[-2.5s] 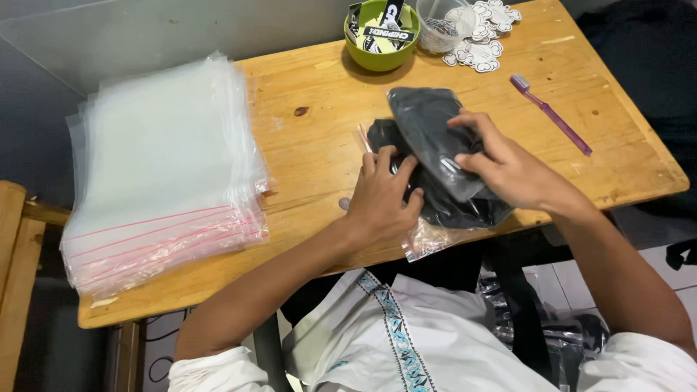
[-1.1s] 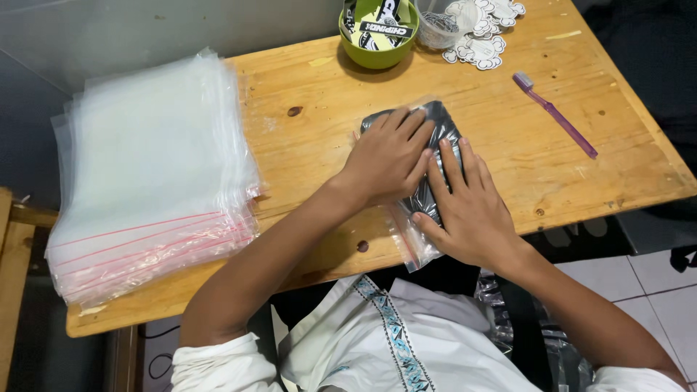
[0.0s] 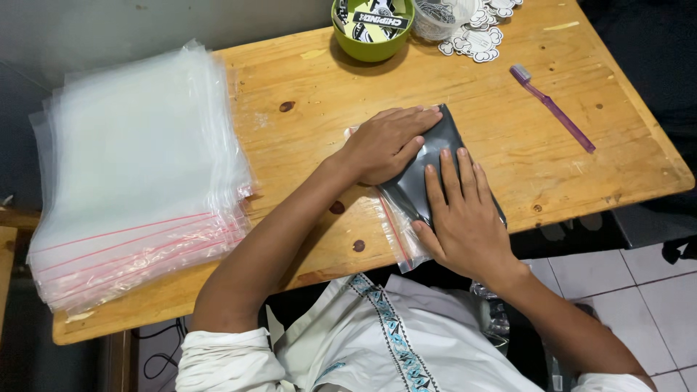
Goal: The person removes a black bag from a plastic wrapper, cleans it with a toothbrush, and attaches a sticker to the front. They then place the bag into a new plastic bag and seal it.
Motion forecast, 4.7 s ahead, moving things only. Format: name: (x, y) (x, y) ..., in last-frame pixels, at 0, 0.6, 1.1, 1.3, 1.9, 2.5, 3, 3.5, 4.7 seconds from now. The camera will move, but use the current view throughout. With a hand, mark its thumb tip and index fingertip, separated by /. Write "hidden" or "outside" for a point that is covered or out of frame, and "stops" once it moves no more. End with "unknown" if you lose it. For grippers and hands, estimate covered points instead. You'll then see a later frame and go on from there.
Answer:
black bag in clear zip wrapper: (433, 180) (417, 173) (431, 189) (433, 188) (433, 189) (435, 188) (435, 188) (435, 189) (618, 247)
left hand: (419, 140)/(443, 115) (414, 200)/(401, 187) (411, 216)/(405, 200) (410, 213)/(406, 197) (411, 215)/(405, 199) (411, 216)/(407, 198) (413, 217)/(407, 200) (413, 218)/(408, 201) (533, 187)/(529, 144)
right hand: (410, 223)/(427, 167) (435, 201)/(421, 178) (344, 123)/(355, 124) (344, 122)/(357, 127) (346, 118)/(358, 132) (347, 130)/(364, 134) (350, 132)/(365, 137) (349, 141)/(360, 142) outside

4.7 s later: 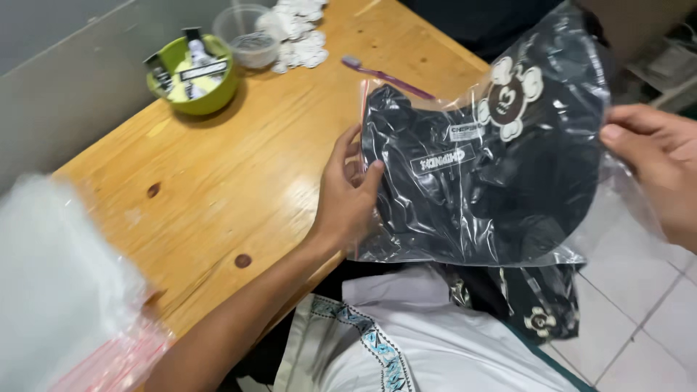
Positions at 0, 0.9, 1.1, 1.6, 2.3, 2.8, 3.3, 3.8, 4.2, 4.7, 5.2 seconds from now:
black bag in clear zip wrapper: (485, 169) (508, 271) stops
black sling bag with white label: hidden (551, 6) (551, 6) outside outside (278, 197) (258, 205) (232, 214) (224, 214) (232, 212) (236, 211)
purple toothbrush: (388, 78) (388, 78) (388, 78) (388, 78) (388, 78) (388, 78) (359, 64) (206, 161) (231, 172) (292, 237) (298, 235)
left hand: (379, 161)/(362, 126) (493, 125)/(499, 123) (468, 112)/(476, 106) (445, 89)/(451, 85) (344, 29)/(388, 44) (237, 194)/(223, 211) (225, 211)/(217, 232) (191, 216)/(189, 225) (187, 219)/(186, 229) (193, 220)/(194, 229) (205, 217)/(199, 222)
right hand: (603, 130)/(590, 123) (614, 195)/(605, 198) (557, 75)/(557, 77) (493, 5)/(514, 14) (578, 108)/(552, 110) (341, 230)/(332, 217) (363, 68)/(374, 64) (213, 170)/(204, 159) (226, 177)/(233, 181) (292, 259)/(297, 255) (301, 239)/(305, 238)

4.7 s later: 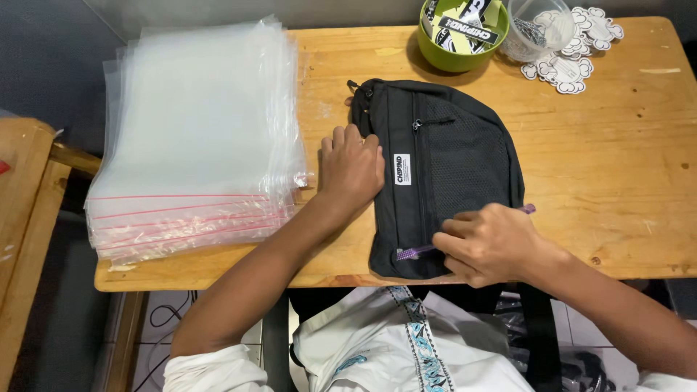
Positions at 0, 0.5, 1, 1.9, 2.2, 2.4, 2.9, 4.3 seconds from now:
purple toothbrush: (463, 233) (470, 237) (486, 222) (434, 95) (476, 94) (479, 101) (569, 206) (571, 144)
left hand: (377, 151)/(369, 157) (386, 154)/(376, 154) (384, 149)/(374, 150) (385, 147)/(370, 145) (389, 146)/(383, 118) (444, 191)/(461, 159) (443, 192)/(458, 161) (465, 143)/(469, 136)
right hand: (450, 251)/(457, 252) (472, 242)/(477, 244) (492, 233)/(494, 231) (432, 105)/(436, 97) (480, 102)/(486, 93) (486, 108)/(487, 102) (575, 221)/(573, 217) (577, 150)/(578, 153)

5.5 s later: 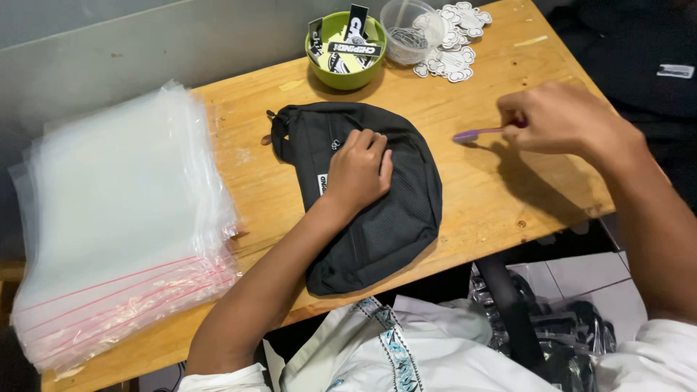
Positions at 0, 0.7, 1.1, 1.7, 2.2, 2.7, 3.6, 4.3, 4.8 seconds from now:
purple toothbrush: (506, 128) (491, 209) (441, 156) (530, 270) (473, 258) (487, 210) (410, 258) (398, 254) (406, 276)
left hand: (389, 153)/(383, 144) (427, 179)/(414, 192) (429, 181)/(417, 191) (443, 188)/(423, 193) (429, 219)/(414, 227) (428, 236)/(425, 236) (375, 232)/(394, 216) (353, 221)/(388, 203) (361, 219)/(387, 204)
right hand: (522, 131)/(521, 134) (501, 215)/(501, 213) (440, 153)/(447, 156) (544, 283)/(544, 284) (472, 261)/(476, 260) (493, 216)/(495, 217) (407, 268)/(411, 269) (395, 268)/(399, 264) (405, 286)/(406, 288)

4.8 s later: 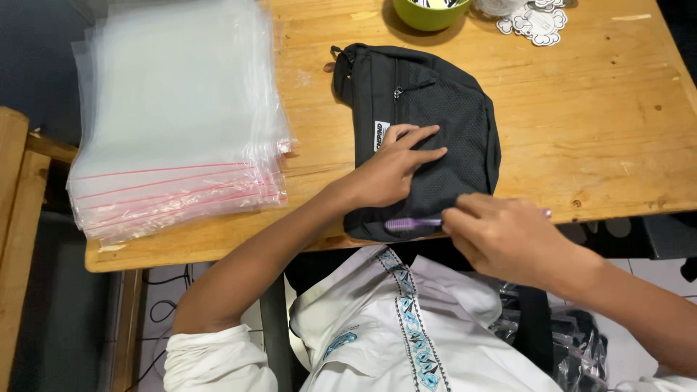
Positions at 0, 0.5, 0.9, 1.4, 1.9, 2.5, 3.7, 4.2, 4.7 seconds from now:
purple toothbrush: (460, 221) (440, 172) (419, 67) (443, 62) (527, 194) (451, 171) (417, 51) (441, 226) (503, 177)
left hand: (414, 165)/(445, 154) (369, 146)/(358, 132) (369, 149)/(358, 135) (364, 173)/(409, 143) (365, 164)/(408, 143) (377, 152)/(387, 114) (366, 148)/(370, 130) (355, 150)/(370, 126) (386, 172)/(404, 157)
right hand: (456, 231)/(457, 232) (442, 180)/(433, 162) (418, 78)/(422, 68) (452, 62)/(453, 62) (529, 212)/(529, 213) (452, 182)/(448, 176) (421, 52)/(418, 47) (440, 235)/(449, 233) (509, 186)/(500, 174)

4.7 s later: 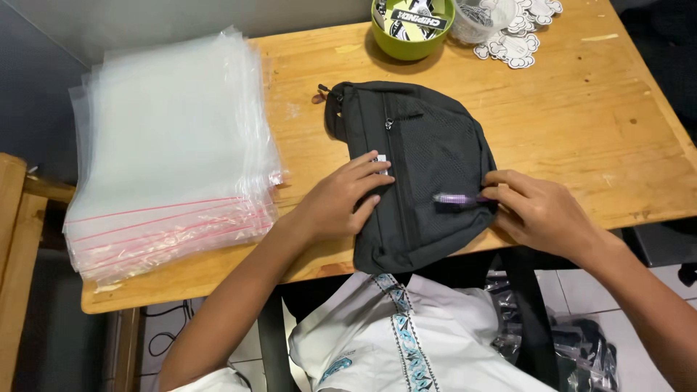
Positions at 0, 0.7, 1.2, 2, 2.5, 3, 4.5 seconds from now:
black sling bag with white label: (416, 174) (421, 156) (413, 187) (410, 174) (408, 175) (413, 174) (415, 182)
purple toothbrush: (490, 198) (513, 63) (410, 123) (422, 175) (431, 168) (419, 88) (467, 98)
left hand: (376, 199)/(392, 183) (374, 147)/(361, 165) (367, 157)/(345, 158) (357, 148)/(351, 146) (363, 160)/(346, 156) (368, 169)/(400, 140) (409, 120)/(412, 106)
right hand: (496, 206)/(487, 195) (494, 64)/(499, 76) (409, 129)/(410, 122) (418, 178)/(418, 177) (437, 176)/(429, 168) (419, 97)/(416, 88) (472, 104)/(473, 102)

